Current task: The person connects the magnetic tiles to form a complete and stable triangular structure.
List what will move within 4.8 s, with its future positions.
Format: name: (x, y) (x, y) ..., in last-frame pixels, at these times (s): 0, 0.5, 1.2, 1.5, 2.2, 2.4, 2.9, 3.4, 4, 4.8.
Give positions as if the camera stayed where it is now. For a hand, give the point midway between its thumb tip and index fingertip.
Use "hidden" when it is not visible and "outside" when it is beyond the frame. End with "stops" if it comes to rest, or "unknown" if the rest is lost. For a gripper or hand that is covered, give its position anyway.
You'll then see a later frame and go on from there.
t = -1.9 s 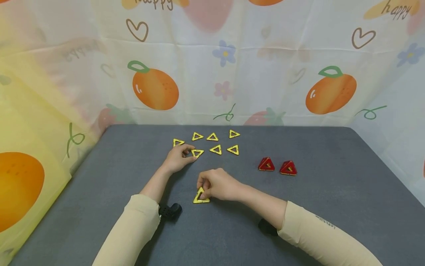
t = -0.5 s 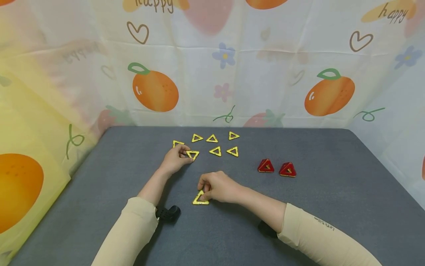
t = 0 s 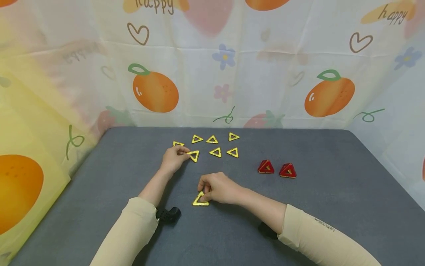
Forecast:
yellow and red triangular magnetic tile: (193, 156) (191, 158) (193, 176) (192, 186) (195, 194) stops
left hand: (185, 153) (184, 155) (186, 171) (186, 181) (188, 189) (189, 190) (194, 196) (198, 198) (194, 197) (193, 198)

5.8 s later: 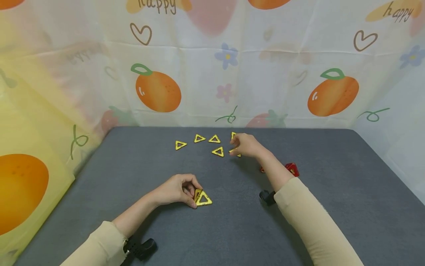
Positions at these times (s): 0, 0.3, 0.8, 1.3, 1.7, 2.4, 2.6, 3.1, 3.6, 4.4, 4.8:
yellow and red triangular magnetic tile: (235, 153) (235, 153) (235, 153) (235, 153) (235, 151) (234, 150) (232, 150) (220, 166) (213, 186) (210, 192) (208, 193)
right hand: (226, 148) (230, 148) (231, 149) (232, 152) (232, 153) (230, 149) (227, 149) (215, 164) (208, 184) (206, 190) (204, 195)

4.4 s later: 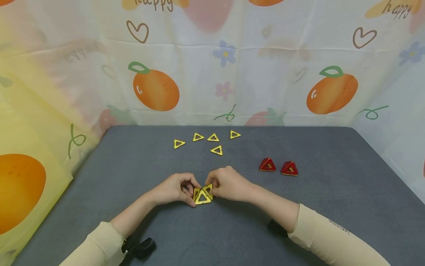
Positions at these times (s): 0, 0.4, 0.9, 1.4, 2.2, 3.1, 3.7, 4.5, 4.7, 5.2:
right hand: (204, 189) (203, 194) (201, 193) (200, 194) (200, 193) (215, 148) (227, 131) stops

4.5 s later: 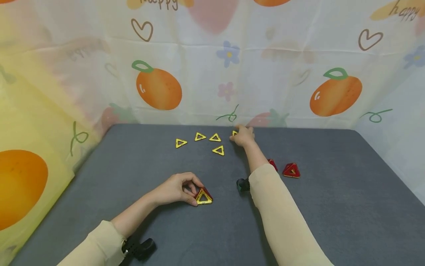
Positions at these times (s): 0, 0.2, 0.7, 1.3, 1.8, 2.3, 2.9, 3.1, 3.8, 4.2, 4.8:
yellow and red triangular magnetic tile: (236, 134) (236, 134) (236, 134) (235, 136) (236, 135) (233, 133) (225, 131) (222, 131) (211, 144) (208, 161) (206, 187)
right hand: (229, 131) (230, 131) (229, 131) (229, 136) (230, 136) (229, 129) (219, 128) (217, 129) (207, 143) (204, 160) (203, 183)

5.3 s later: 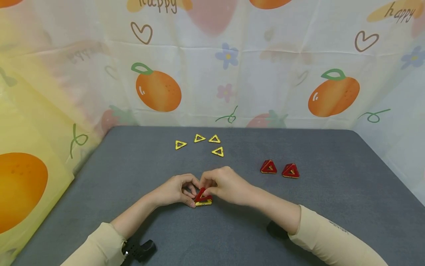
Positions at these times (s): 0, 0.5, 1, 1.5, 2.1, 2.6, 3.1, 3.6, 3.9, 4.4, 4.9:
yellow and red triangular magnetic tile: (203, 202) (203, 202) (203, 202) (202, 202) (203, 202) (203, 202) (211, 190) (234, 168) (246, 165) (248, 167) (247, 169)
yellow and red triangular magnetic tile: (199, 196) (198, 196) (198, 196) (200, 196) (200, 197) (200, 197) (209, 185) (231, 164) (243, 160) (245, 163) (245, 164)
yellow and red triangular magnetic tile: (207, 197) (207, 197) (206, 196) (206, 196) (206, 196) (206, 196) (214, 185) (236, 163) (248, 161) (250, 163) (250, 164)
yellow and red triangular magnetic tile: (203, 196) (203, 197) (202, 198) (202, 199) (203, 199) (203, 199) (211, 187) (234, 166) (246, 163) (248, 165) (248, 167)
left hand: (195, 196) (195, 197) (195, 196) (194, 199) (195, 200) (195, 199) (205, 188) (227, 166) (238, 162) (241, 163) (240, 165)
right hand: (198, 192) (197, 194) (199, 193) (203, 199) (203, 199) (204, 199) (212, 188) (233, 166) (242, 159) (244, 160) (244, 162)

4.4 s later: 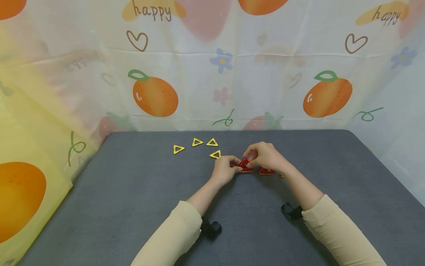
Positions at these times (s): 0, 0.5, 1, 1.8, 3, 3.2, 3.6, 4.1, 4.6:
left hand: (238, 165) (238, 167) (238, 168) (216, 151) (171, 144) stops
right hand: (241, 162) (242, 164) (241, 165) (231, 147) (213, 154) stops

